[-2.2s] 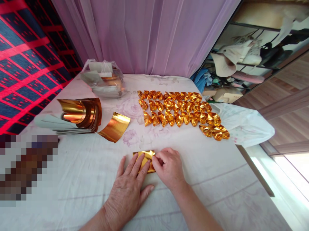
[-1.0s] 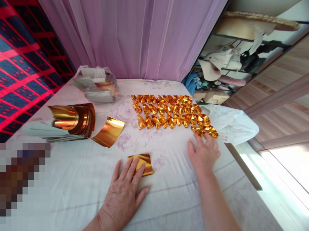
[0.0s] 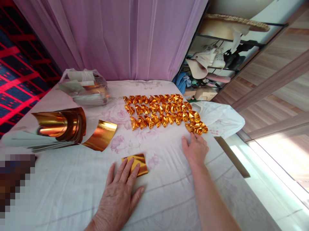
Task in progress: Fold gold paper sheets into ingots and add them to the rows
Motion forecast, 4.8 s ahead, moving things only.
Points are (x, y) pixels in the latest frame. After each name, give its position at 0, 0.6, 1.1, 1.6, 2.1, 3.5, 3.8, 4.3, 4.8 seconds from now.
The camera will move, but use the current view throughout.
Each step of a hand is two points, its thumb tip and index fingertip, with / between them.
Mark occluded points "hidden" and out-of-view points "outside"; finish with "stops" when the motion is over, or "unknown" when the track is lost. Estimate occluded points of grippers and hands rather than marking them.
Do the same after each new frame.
gold foil paper sheet: (136, 166) (136, 165) (136, 165) (136, 166) (137, 165) (134, 169) (134, 170) (134, 172) (134, 172)
left hand: (140, 184)/(139, 165) (140, 185)/(139, 166) (140, 185)/(139, 166) (140, 185)/(140, 166) (141, 186)/(141, 165) (123, 167)/(123, 169) stops
right hand: (185, 138)/(191, 134) (184, 137)/(189, 132) (184, 137)/(187, 135) (146, 153)/(145, 147) (143, 159)/(140, 155) (142, 161)/(141, 150) (142, 162)/(141, 155) (141, 163)/(144, 162) (142, 161)/(145, 163)

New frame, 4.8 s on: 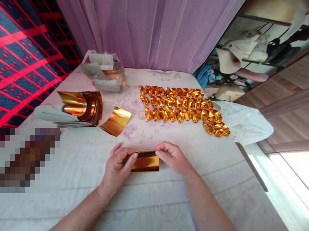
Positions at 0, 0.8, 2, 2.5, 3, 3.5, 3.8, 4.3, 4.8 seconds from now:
left hand: (135, 155)/(135, 157) (135, 154)/(133, 159) (135, 152)/(134, 156) (135, 153)/(134, 157) (134, 153)/(136, 153) (134, 155)/(143, 153) stops
right hand: (154, 152)/(156, 154) (154, 151)/(157, 154) (155, 150)/(155, 154) (155, 149)/(155, 153) (154, 150)/(155, 154) (155, 150)/(153, 148) (155, 149)/(153, 152) stops

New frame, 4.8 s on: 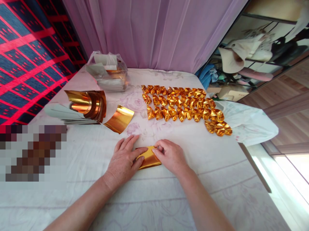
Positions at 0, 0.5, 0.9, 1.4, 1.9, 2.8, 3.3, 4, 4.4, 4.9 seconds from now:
left hand: (140, 156)/(147, 149) (142, 157)/(146, 149) (142, 158)/(147, 149) (144, 162)/(146, 150) (144, 162)/(147, 150) (144, 163)/(146, 150) (144, 163)/(146, 149) (142, 167)/(146, 149) (139, 168)/(146, 149) (138, 168)/(146, 149)
right hand: (156, 149)/(155, 149) (155, 155)/(154, 149) (152, 160)/(154, 150) (151, 164)/(153, 151) (154, 165)/(152, 150) (162, 164)/(152, 152) (157, 156)/(152, 158) (154, 166)/(151, 167) (149, 166)/(149, 166) (153, 165)/(151, 167)

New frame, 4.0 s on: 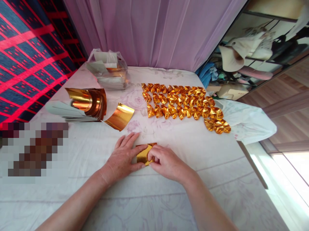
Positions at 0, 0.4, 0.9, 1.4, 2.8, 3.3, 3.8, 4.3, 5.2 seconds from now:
left hand: (142, 163)/(147, 147) (139, 165)/(146, 146) (138, 165)/(146, 146) (138, 166)/(146, 146) (148, 176)/(151, 158) (144, 177)/(148, 161) (148, 177)/(150, 163) (139, 180)/(143, 165) (137, 176)/(142, 167)
right hand: (154, 162)/(151, 164) (149, 163)/(149, 162) (153, 162)/(151, 164) (166, 162)/(165, 165) (152, 172)/(150, 152) (155, 177)/(154, 157) (156, 177)/(154, 157) (156, 177)/(154, 157) (148, 183)/(145, 163)

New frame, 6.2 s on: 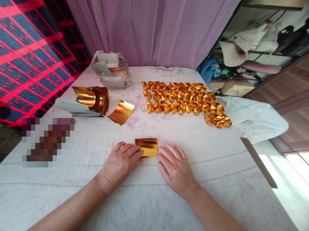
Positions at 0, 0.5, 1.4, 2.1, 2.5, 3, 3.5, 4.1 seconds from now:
left hand: (142, 157)/(144, 152) (142, 155)/(143, 153) (138, 148)/(137, 150) (149, 166)/(153, 155) (154, 173)/(153, 155) stops
right hand: (161, 161)/(156, 156) (158, 156)/(154, 151) (158, 147)/(158, 150) stops

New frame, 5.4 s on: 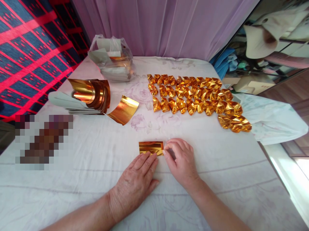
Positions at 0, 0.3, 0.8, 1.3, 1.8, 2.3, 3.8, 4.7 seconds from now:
left hand: (159, 180)/(158, 161) (158, 181)/(158, 161) (158, 180)/(159, 160) (158, 178)/(159, 158) (158, 178)/(159, 160) (158, 178)/(160, 160) (148, 172)/(150, 159) (143, 163)/(145, 157)
right hand: (167, 149)/(165, 150) (172, 154)/(163, 153) (166, 155)/(161, 152) (160, 151)/(162, 150) (166, 149)/(162, 149) (162, 150)/(162, 148) (169, 154)/(163, 150) (164, 159)/(162, 163)

